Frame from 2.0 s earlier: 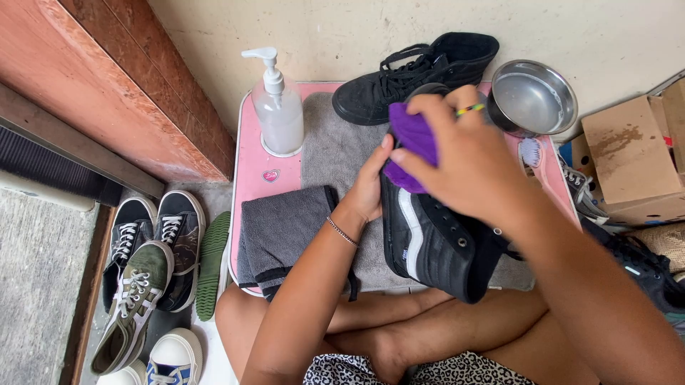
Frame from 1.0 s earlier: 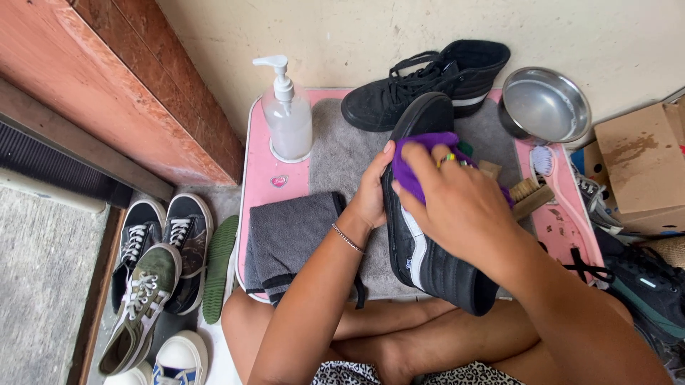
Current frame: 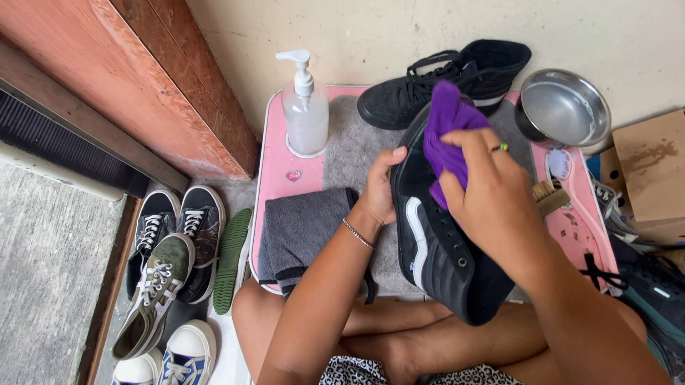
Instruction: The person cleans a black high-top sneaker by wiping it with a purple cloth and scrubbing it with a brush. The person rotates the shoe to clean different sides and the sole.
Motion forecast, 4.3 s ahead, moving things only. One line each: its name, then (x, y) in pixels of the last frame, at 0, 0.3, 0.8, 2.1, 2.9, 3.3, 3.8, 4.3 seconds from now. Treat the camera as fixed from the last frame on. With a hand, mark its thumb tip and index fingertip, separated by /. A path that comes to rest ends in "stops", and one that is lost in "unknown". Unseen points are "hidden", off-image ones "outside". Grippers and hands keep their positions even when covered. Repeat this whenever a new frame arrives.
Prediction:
black high-top sneaker without laces: (444, 225) (445, 206) (455, 209) (448, 218) (453, 209) (442, 214) (450, 205) (431, 184)
purple cloth: (449, 139) (471, 200) (519, 152) (447, 148) (505, 120) (460, 172) (575, 189) (524, 161)
left hand: (403, 150)/(436, 153) (405, 150)/(430, 158) (408, 146)/(436, 153) (400, 152)/(430, 150) (403, 147)/(428, 158) (409, 143)/(435, 148) (402, 147)/(424, 158) (367, 134)/(425, 114)
right hand: (452, 175)/(449, 139) (464, 218)/(460, 205) (532, 135)/(555, 89) (454, 157)/(457, 132) (505, 131)/(533, 82) (463, 211)/(450, 191) (596, 175)/(618, 145) (538, 160)/(564, 126)

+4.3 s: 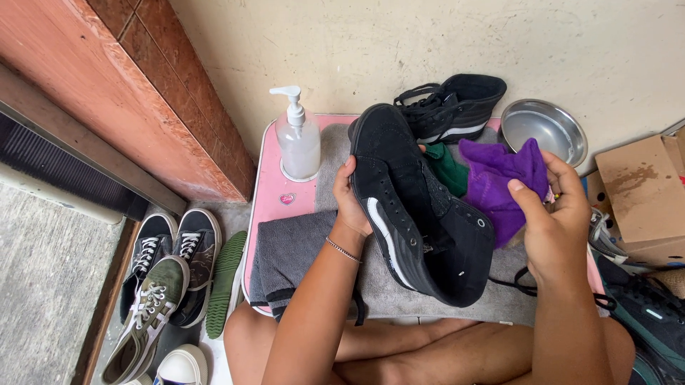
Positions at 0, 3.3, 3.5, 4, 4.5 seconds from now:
black high-top sneaker without laces: (415, 205) (411, 172) (407, 170) (398, 180) (401, 178)
purple cloth: (501, 184) (459, 155) (459, 155) (453, 176) (515, 203)
left hand: (354, 158)/(409, 140) (345, 144)/(387, 145) (337, 141)/(382, 142) (346, 139)/(380, 152) (350, 140)/(386, 157)
right hand: (514, 183)/(537, 152) (559, 231)/(570, 235) (475, 218)/(476, 178) (450, 210)/(448, 179) (524, 210)/(532, 192)

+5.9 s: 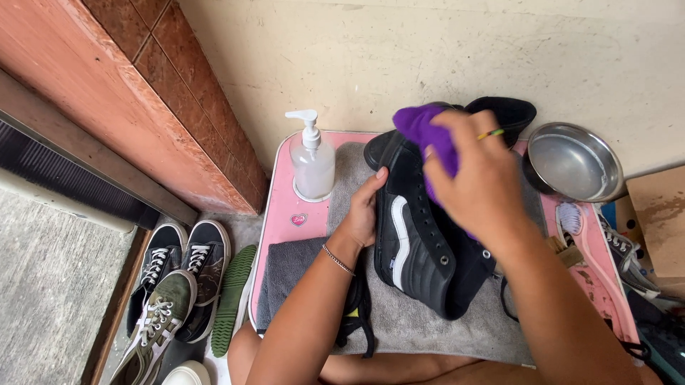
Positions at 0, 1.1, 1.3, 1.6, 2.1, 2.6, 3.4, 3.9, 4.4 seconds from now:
black high-top sneaker without laces: (428, 222) (394, 210) (395, 216) (389, 213) (390, 216) (392, 216) (388, 215) (408, 228) (407, 225)
purple cloth: (430, 137) (441, 290) (505, 274) (514, 223) (509, 218) (494, 188) stops
wooden brush with black bristles: (506, 247) (506, 247) (506, 247) (506, 247) (506, 247) (506, 247) (508, 225) (483, 154) (471, 187)
left hand: (383, 171)/(410, 173) (369, 175)/(385, 178) (371, 174)/(391, 178) (369, 172)/(390, 162) (376, 181)/(393, 160) (377, 180)/(397, 159) (380, 184)/(398, 158) (399, 208)/(419, 159) (396, 203)/(409, 159)
right hand: (435, 154)/(442, 120) (439, 279)/(432, 260) (510, 250)/(513, 219) (521, 208)/(545, 182) (526, 191)/(543, 180) (495, 194)/(524, 167) (482, 268)/(551, 195) (453, 212)/(494, 135) (449, 236)/(481, 172)

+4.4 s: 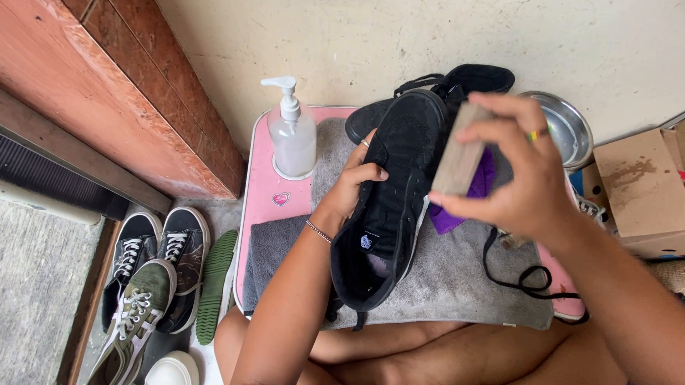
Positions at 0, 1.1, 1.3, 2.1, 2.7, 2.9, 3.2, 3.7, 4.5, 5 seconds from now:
black high-top sneaker without laces: (393, 199) (405, 231) (407, 231) (408, 231) (409, 231) (414, 232) (410, 230) (412, 232) (419, 233) (413, 234)
wooden brush with black bristles: (458, 153) (551, 129) (549, 132) (615, 79) (575, 117) (578, 119) (587, 125) (584, 127) (578, 117) (586, 128)
left hand: (381, 177)/(392, 133) (411, 196)/(431, 177) (411, 199)/(430, 177) (411, 199)/(429, 176) (408, 209)/(433, 180) (415, 215)/(435, 179) (418, 222)/(436, 177) (419, 210)/(430, 170) (431, 214)/(441, 211) (429, 224)/(434, 197)
right hand: (436, 205)/(468, 137) (530, 111)/(584, 111) (526, 116)/(586, 112) (639, 52)/(625, 72) (557, 113)/(603, 106) (562, 120)/(603, 110) (555, 126)/(608, 112) (556, 131)/(605, 116) (550, 125)/(605, 110) (561, 125)/(611, 116)

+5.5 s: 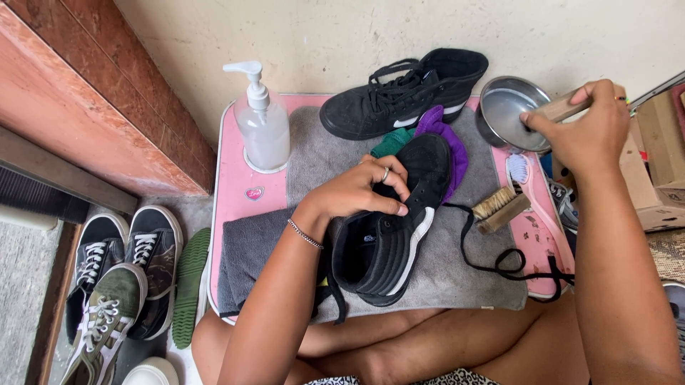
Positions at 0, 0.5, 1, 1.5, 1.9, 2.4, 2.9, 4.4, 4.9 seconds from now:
wooden brush with black bristles: (557, 109) (451, 145) (464, 135) (446, 198) (457, 197) (414, 265) (461, 206) (403, 296) (452, 214)
left hand: (404, 213)/(406, 205) (398, 207)/(398, 204) (398, 208)/(398, 204) (399, 209)/(405, 207) (385, 215)/(410, 204) (367, 229)/(408, 201) (383, 229)/(397, 220) (363, 240)/(401, 208) (364, 239)/(401, 218)
right hand: (527, 109)/(576, 103) (427, 180)/(466, 150) (443, 172)/(477, 148) (428, 218)/(468, 201) (435, 222)/(473, 216) (405, 291)/(451, 268) (428, 227)/(468, 230) (399, 330)/(440, 302) (421, 246)/(464, 245)

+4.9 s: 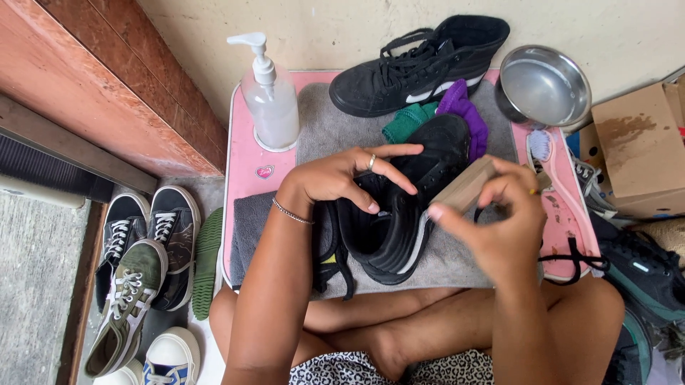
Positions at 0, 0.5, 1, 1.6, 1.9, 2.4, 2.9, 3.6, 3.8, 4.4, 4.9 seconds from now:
wooden brush with black bristles: (462, 189) (423, 254) (451, 193) (430, 207) (438, 195) (407, 239) (451, 209) (399, 227) (415, 227) (416, 276) (475, 198)
left hand: (371, 215)/(410, 194) (366, 211)/(399, 194) (380, 218)/(405, 196) (379, 215)/(398, 195) (382, 215)/(398, 196) (382, 217)/(401, 197) (382, 211)/(397, 201) stops
right hand: (429, 222)/(474, 221) (419, 271)/(456, 249) (423, 216)/(465, 214) (409, 238)/(453, 227) (415, 219)/(457, 216) (401, 264)/(443, 244) (420, 253)/(458, 242) (365, 273)/(410, 255) (385, 257)/(428, 243) (402, 298)/(443, 278) (443, 228)/(481, 224)

